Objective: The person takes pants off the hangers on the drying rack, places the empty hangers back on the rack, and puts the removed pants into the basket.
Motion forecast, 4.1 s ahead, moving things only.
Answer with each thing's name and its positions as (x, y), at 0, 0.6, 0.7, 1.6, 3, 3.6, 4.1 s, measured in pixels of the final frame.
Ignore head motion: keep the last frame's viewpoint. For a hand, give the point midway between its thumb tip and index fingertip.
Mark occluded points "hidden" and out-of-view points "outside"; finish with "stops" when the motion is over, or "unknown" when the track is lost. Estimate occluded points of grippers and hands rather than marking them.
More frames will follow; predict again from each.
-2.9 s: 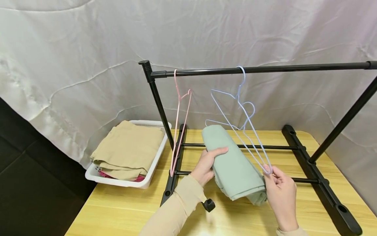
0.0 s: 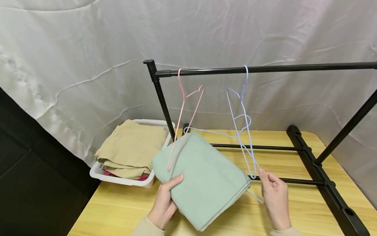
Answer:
folded green pants: (200, 180) (194, 178) (192, 178) (164, 186) (133, 170) (123, 159) (119, 143)
light blue wire hanger: (233, 149) (231, 150) (231, 149) (251, 146) (260, 144) (263, 144) (267, 144)
left hand: (182, 172) (174, 172) (171, 171) (158, 166) (124, 142) (122, 127) (121, 111)
right hand: (260, 175) (258, 175) (258, 175) (272, 172) (279, 172) (281, 172) (284, 173)

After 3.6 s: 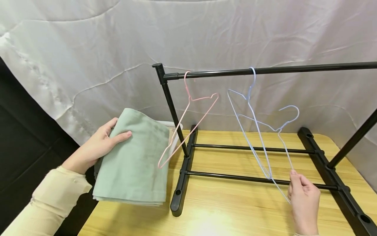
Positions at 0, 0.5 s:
folded green pants: (133, 159) (129, 143)
left hand: (132, 128) (131, 113)

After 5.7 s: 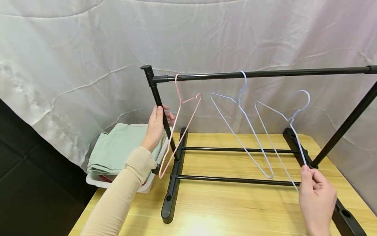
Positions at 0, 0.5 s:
light blue wire hanger: (284, 136) (294, 122)
right hand: (303, 172) (315, 157)

